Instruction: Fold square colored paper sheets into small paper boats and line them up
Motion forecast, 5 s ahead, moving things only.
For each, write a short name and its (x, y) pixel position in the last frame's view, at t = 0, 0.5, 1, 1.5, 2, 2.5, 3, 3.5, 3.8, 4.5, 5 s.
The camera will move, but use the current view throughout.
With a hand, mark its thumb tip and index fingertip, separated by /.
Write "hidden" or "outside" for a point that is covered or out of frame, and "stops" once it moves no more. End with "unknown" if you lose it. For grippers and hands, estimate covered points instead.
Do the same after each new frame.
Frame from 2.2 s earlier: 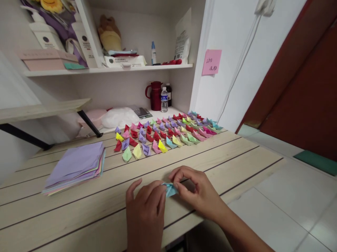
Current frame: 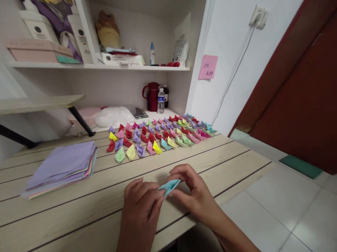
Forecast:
light blue paper boat: (169, 186) (169, 188) (165, 192) (164, 194) (165, 189) (159, 195) (158, 194) (161, 193) (161, 194) (162, 195) (164, 197)
left hand: (159, 194)/(166, 196) (158, 194)/(168, 194) (160, 194)/(164, 190) (158, 194)/(154, 170) (155, 193)/(158, 192) (152, 199)/(151, 194) (151, 198)/(151, 197) (152, 198)/(155, 202) (154, 198)/(158, 201) (155, 198)/(160, 205) (158, 198)/(162, 191)
right hand: (169, 191)/(171, 174) (169, 192)/(171, 176) (168, 192)/(172, 192) (166, 196)/(166, 182) (168, 189)/(172, 188) (165, 196)/(164, 193) (166, 193)/(163, 193) (163, 195)/(161, 194) (164, 195)/(163, 196) (166, 197)/(161, 195) (164, 196)/(164, 197)

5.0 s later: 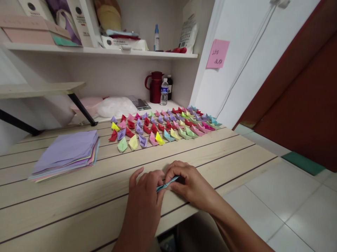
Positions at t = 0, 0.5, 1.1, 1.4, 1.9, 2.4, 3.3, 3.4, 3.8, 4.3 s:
light blue paper boat: (166, 185) (159, 174) (163, 183) (165, 179) (169, 167) (156, 176) (163, 175) (165, 173) (166, 174) (167, 176)
left hand: (160, 186)/(165, 180) (154, 181)/(152, 185) (161, 187)/(161, 187) (161, 182)/(160, 183) (152, 174)/(144, 165) (160, 177)/(162, 181) (164, 182)/(158, 167) (160, 180)/(155, 167) (157, 182)/(160, 179) (159, 182)/(161, 186)
right hand: (166, 185)/(166, 186) (166, 182)/(166, 171) (168, 182)/(171, 184) (170, 175)/(175, 179) (179, 173)/(177, 177) (170, 186)/(162, 192) (172, 174)/(176, 173) (173, 173)/(177, 171) (173, 173)/(177, 174) (172, 180)/(174, 175)

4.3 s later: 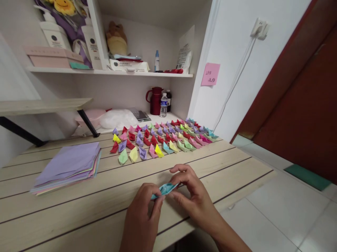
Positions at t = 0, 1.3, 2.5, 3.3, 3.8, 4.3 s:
left hand: (159, 196)/(161, 200) (159, 195)/(162, 201) (159, 195)/(162, 200) (161, 194)/(159, 188) (160, 194)/(159, 186) (155, 181)/(147, 172)
right hand: (171, 194)/(173, 188) (169, 190)/(173, 188) (169, 191)/(169, 192) (168, 192)/(167, 191) (169, 193)/(167, 182) (171, 185)/(172, 172)

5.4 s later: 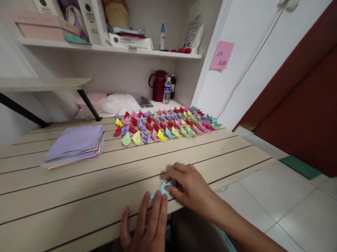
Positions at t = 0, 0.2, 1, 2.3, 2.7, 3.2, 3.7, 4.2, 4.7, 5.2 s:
light blue paper boat: (165, 189) (166, 189) (164, 189) (166, 198) (168, 198) (167, 191) (167, 192) (168, 187) (162, 191) (164, 190)
left hand: (161, 214)/(167, 196) (155, 219)/(168, 197) (157, 218)/(166, 196) unknown
right hand: (171, 186)/(163, 178) (180, 189)/(172, 178) (176, 211)/(165, 194) (180, 196)/(173, 176) (178, 200)/(178, 195) (178, 189)/(178, 194) (176, 188)/(176, 190) (174, 189)/(171, 181) (165, 188)/(165, 192) (164, 187)/(165, 192)

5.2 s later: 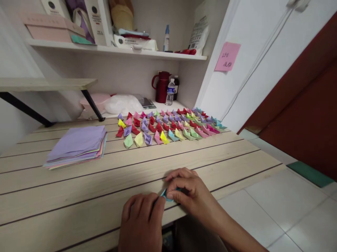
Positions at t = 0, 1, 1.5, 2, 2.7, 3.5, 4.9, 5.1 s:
light blue paper boat: (167, 195) (168, 188) (166, 192) (167, 191) (166, 195) (166, 188) (151, 181) (144, 179)
left hand: (153, 208)/(164, 199) (158, 208)/(164, 200) (157, 211)/(167, 199) (157, 212)/(162, 206) (159, 213)/(163, 203) (158, 202)/(163, 202) (145, 208)/(154, 196) (137, 208)/(147, 195)
right hand: (167, 192)/(167, 197) (176, 180)/(169, 172) (171, 182)/(168, 187) (175, 189)/(169, 180) (170, 196)/(165, 198) (167, 187)/(164, 188) (184, 172)/(175, 175) (182, 171)/(176, 178)

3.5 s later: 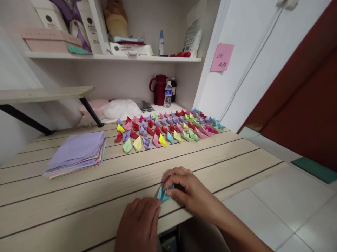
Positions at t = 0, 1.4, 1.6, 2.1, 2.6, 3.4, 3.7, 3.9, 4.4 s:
light blue paper boat: (165, 193) (151, 186) (143, 184) (118, 167) (116, 151) stops
left hand: (157, 208)/(163, 207) (145, 214)/(154, 201) (137, 215)/(146, 200) (113, 182)/(118, 185) (120, 167)/(114, 161) (120, 161)/(115, 156) (112, 160)/(112, 149) (112, 164)/(109, 153) (120, 168)/(115, 164)
right hand: (166, 191)/(164, 193) (182, 176)/(174, 179) (180, 175)/(175, 182) (175, 180)/(172, 191) stops

